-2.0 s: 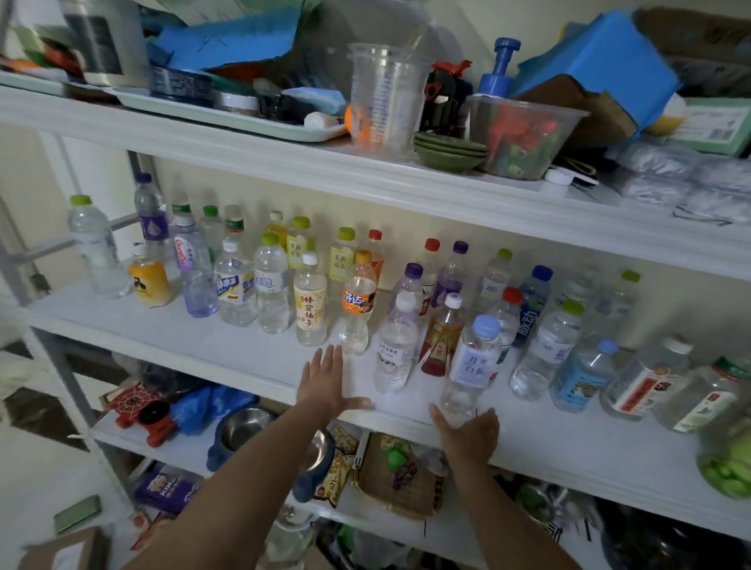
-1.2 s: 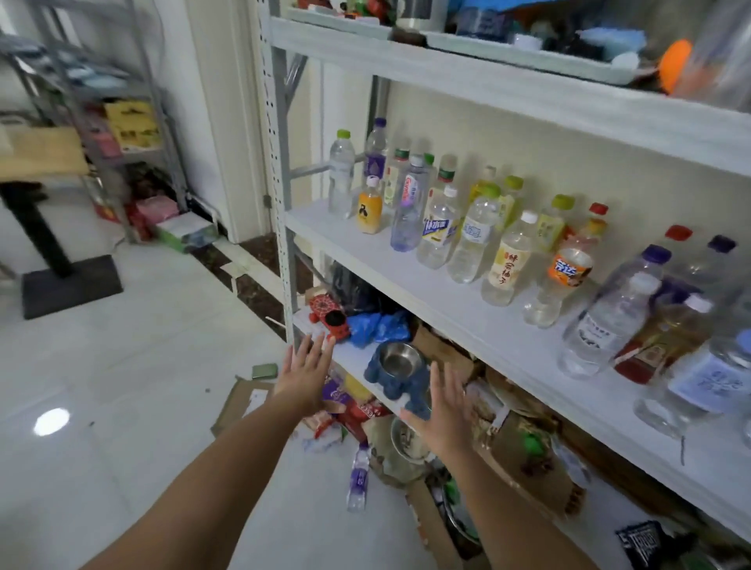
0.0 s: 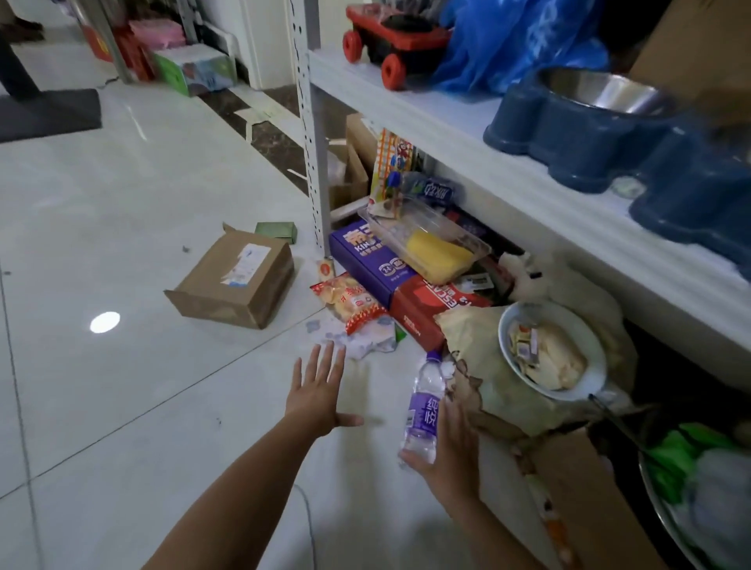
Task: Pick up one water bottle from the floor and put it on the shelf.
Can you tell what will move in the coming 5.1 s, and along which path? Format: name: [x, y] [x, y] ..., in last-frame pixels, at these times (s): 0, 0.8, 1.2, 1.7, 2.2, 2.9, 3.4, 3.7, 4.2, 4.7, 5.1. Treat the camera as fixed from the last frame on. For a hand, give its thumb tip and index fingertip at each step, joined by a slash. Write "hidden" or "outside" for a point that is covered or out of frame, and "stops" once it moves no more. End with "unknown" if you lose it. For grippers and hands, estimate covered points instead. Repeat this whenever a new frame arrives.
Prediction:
water bottle with purple cap and purple label: [425, 411] [419, 413] [412, 427] [409, 399] [489, 240] hidden hidden hidden hidden hidden hidden
left hand: [366, 417]/[340, 342] [356, 418]/[334, 345] [360, 423]/[343, 347] [356, 430]/[340, 347] [376, 228]/[334, 64] unknown
right hand: [395, 446]/[445, 395] [392, 434]/[413, 440] [388, 458]/[413, 456] [383, 434]/[408, 424] [447, 291]/[498, 265] unknown

